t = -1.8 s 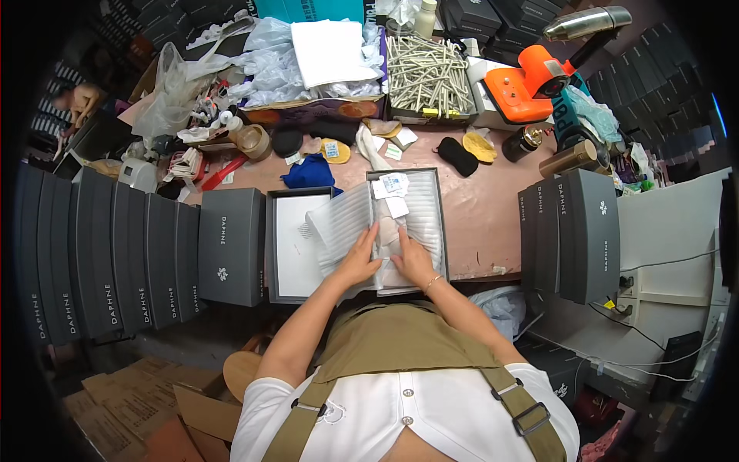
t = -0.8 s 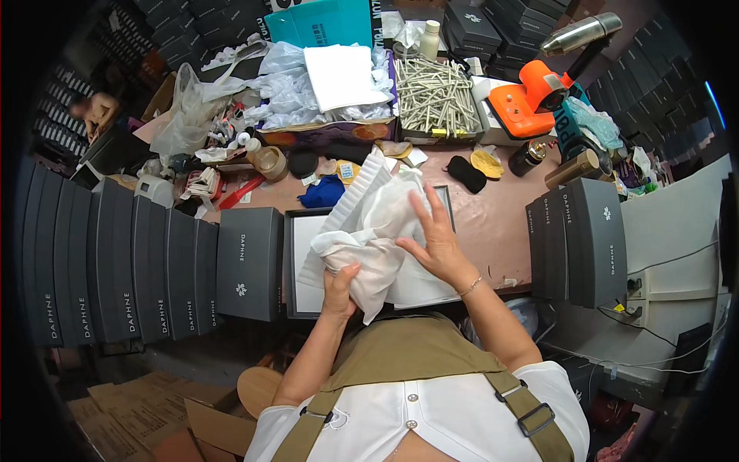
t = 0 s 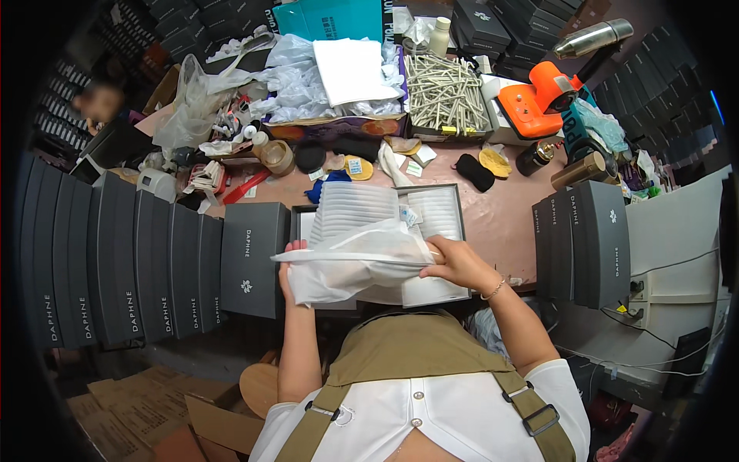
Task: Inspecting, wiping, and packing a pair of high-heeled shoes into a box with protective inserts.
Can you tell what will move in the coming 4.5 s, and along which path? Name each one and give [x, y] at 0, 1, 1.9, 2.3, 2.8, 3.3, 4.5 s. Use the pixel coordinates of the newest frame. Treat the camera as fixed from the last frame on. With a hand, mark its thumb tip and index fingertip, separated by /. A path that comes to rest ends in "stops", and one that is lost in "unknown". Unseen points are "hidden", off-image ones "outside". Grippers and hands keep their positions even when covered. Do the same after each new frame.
beige high-heeled shoe: [364, 266] [372, 250] [346, 255] stops
beige high-heeled shoe: hidden hidden [437, 225] [426, 222] [417, 258] [398, 244] [472, 257]
white shoe dust bag: [352, 263] [310, 247] stops
white shoe dust bag: hidden hidden [435, 227] [429, 236] [420, 247] [382, 240] [443, 229]
ribbed white foam sheet: [436, 219] [436, 219] [471, 225] [482, 218] stops
shoe support stick: hidden [382, 269] [515, 209] [448, 229] [438, 215] [466, 261] [530, 250]
left hand: [283, 253]/[298, 243] [362, 245]/[355, 227] [463, 275]/[457, 262] [431, 269]/[427, 259] [398, 235]/[430, 239] [383, 249]/[382, 235] [456, 263]/[460, 231]
right hand: [421, 277]/[426, 247] [390, 265]/[394, 255] [499, 216]/[495, 211] [438, 225]/[436, 211] [433, 222]/[436, 220] [436, 259]/[431, 263] [518, 252]/[512, 237]

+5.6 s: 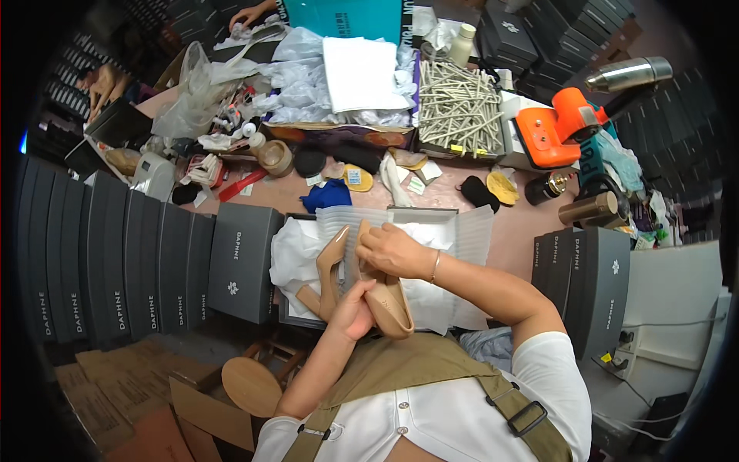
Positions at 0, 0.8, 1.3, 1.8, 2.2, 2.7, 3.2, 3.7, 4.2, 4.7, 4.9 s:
beige high-heeled shoe: [383, 289] [382, 309] [381, 301] [383, 306] [366, 299] [373, 301] [365, 310] [363, 311] [362, 309] [366, 312] [374, 298]
crumpled tissue paper wad: hidden [377, 284] [374, 282] [425, 246] stops
white toe insert: hidden hidden hidden hidden [414, 274] [437, 266] stops
left hand: [371, 280]/[379, 268] [348, 279]/[377, 275] [344, 276]/[372, 271] [353, 280]/[377, 276] [336, 279]/[362, 275] [344, 278]/[368, 271] [338, 247]/[349, 240] [338, 251]/[349, 250] [351, 255]/[362, 259] [335, 244]/[347, 242] [374, 286]/[374, 261]
right hand: [371, 261]/[370, 255] [387, 303]/[386, 295] [386, 295]/[384, 277] [387, 290]/[386, 285] [417, 291]/[416, 279] [355, 303]/[363, 277] [328, 301]/[342, 273] [373, 330]/[363, 322] [347, 340]/[343, 301] [394, 335]/[392, 292] [425, 283]/[399, 249]

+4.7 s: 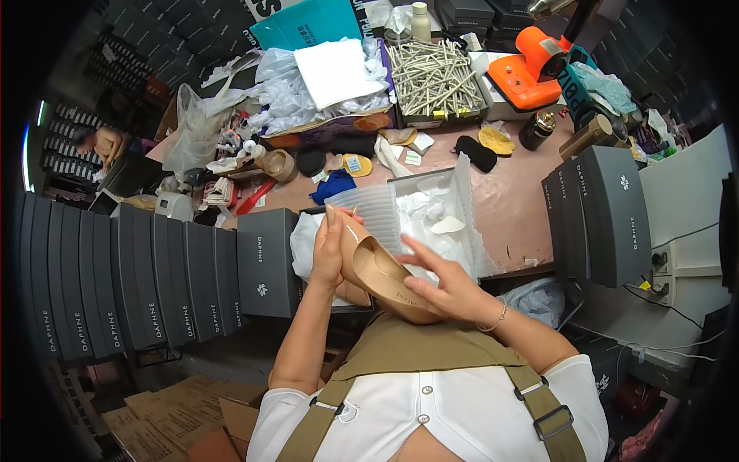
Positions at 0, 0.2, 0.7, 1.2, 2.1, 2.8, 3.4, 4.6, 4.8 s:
beige high-heeled shoe: [379, 271] [379, 254] [379, 262] [406, 286] [392, 261] [372, 271] [375, 271] [406, 279] [393, 267]
white toe insert: [448, 225] [448, 225] [448, 225] [448, 225] [422, 245] [374, 266] [380, 258] [391, 250] [393, 248]
left hand: [339, 215]/[351, 213] [373, 236]/[373, 218] [366, 241]/[368, 226] [370, 216]/[377, 212] [368, 245]/[393, 245] [378, 275]/[374, 263] [376, 263]/[368, 251] [401, 269]/[390, 248] [395, 273]/[384, 256]
right hand: [406, 285]/[398, 247] [420, 224]/[397, 207] [382, 286]/[370, 229] [377, 261]/[380, 247] [435, 261]/[440, 256] [427, 199]/[428, 191] [422, 199]/[427, 191] [388, 249]/[369, 213] [441, 227]/[436, 203]

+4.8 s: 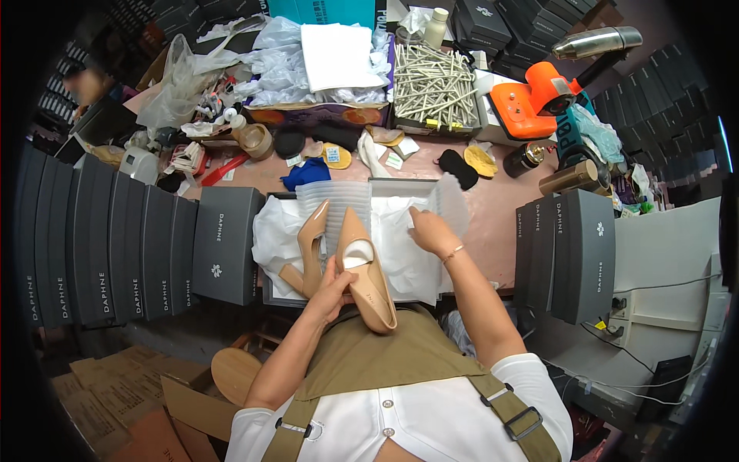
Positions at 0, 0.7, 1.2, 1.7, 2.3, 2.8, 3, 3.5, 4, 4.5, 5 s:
beige high-heeled shoe: [308, 245] [308, 245] [308, 245] [308, 245] [303, 256] [341, 293] [347, 297] [344, 287] [350, 294] [343, 288] [344, 297]
beige high-heeled shoe: [364, 275] [375, 270] [377, 271] [392, 271] [413, 235] stops
crumpled tissue paper wad: [413, 229] [367, 253] [370, 252] [391, 243] hidden hidden hidden hidden hidden hidden hidden
crumpled tissue paper wad: hidden hidden hidden hidden [312, 229] [334, 238] [344, 242] [369, 253] [391, 221] stops
white toe insert: hidden hidden hidden hidden hidden hidden hidden [338, 264] [363, 234] [388, 203] [388, 203]
left hand: [358, 277]/[348, 257] [368, 271]/[347, 245] [371, 275]/[355, 244] [388, 276]/[373, 242] [299, 254]/[299, 241] [316, 251]/[343, 250] [315, 258]/[341, 255] [312, 258]/[342, 256] [316, 255]/[344, 253] [312, 254]/[343, 253] [302, 231]/[331, 233]
right hand: [409, 236]/[408, 211] [375, 268]/[366, 253] [382, 271]/[373, 253] [382, 250]/[396, 202] [336, 251]/[338, 210] [330, 265]/[341, 258] [336, 267]/[343, 265] [375, 253]/[379, 233] [349, 270]/[351, 265] [343, 292]/[340, 284] [313, 263]/[322, 258]

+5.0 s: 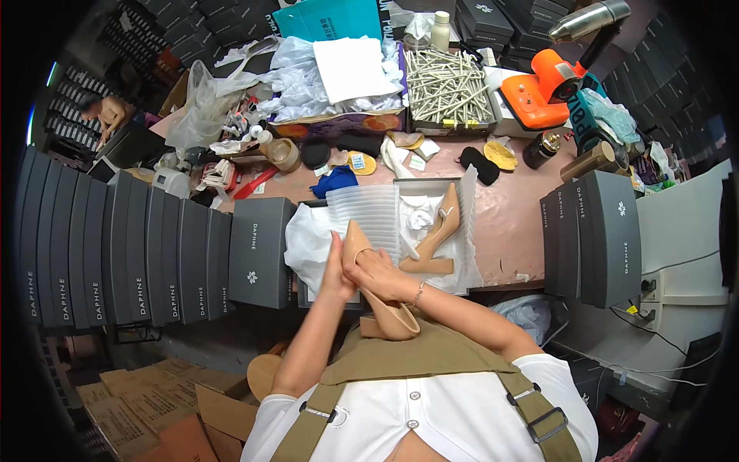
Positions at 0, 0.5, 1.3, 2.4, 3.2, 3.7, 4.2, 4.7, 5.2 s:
beige high-heeled shoe: [375, 291] [376, 273] [385, 268] [380, 290] [384, 270] [384, 270] [390, 275] [385, 269] [375, 269]
white toe insert: [415, 201] [415, 201] [415, 201] [415, 201] [396, 242] [383, 271] [383, 268] [377, 251] [367, 252]
left hand: [333, 234]/[361, 235] [348, 219]/[357, 213] [345, 229]/[359, 234] [336, 232]/[362, 228] [356, 247]/[392, 250] [348, 248]/[385, 244] [361, 249]/[390, 248] [355, 247]/[384, 243] [355, 250]/[382, 256]
right hand: [345, 262]/[354, 260] [393, 277]/[384, 258] [354, 298]/[354, 235] [361, 275]/[353, 270] [421, 204]/[423, 202] [393, 277]/[388, 261] [397, 288]/[398, 284] [390, 261]/[387, 253] [407, 247]/[406, 227]

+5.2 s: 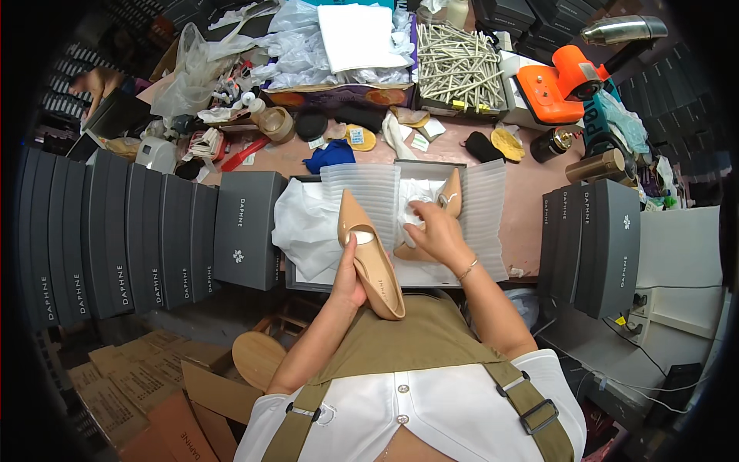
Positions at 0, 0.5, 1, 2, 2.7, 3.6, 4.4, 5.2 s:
beige high-heeled shoe: [369, 256] [380, 261] [385, 263] [373, 261] [383, 259] [381, 255] [468, 227] [483, 226]
beige high-heeled shoe: [448, 202] [448, 202] [448, 202] [448, 202] [448, 202] [448, 202] [448, 202] [462, 214]
crumpled tissue paper wad: [417, 206] [417, 206] [417, 206] [391, 247] [376, 236] [378, 242] hidden hidden
left hand: [349, 234]/[377, 241] [366, 236]/[384, 233] [373, 235]/[390, 233] [346, 241]/[370, 236] [361, 233]/[387, 231] [366, 235]/[388, 232] [397, 228]/[397, 218] [426, 231]/[418, 225]
right hand: [404, 234]/[405, 212] [386, 259]/[376, 235] [381, 233]/[371, 212] [387, 250]/[391, 237] [381, 239]/[378, 235] [390, 267]/[384, 245] [469, 202]/[477, 177] [486, 239]/[491, 228]

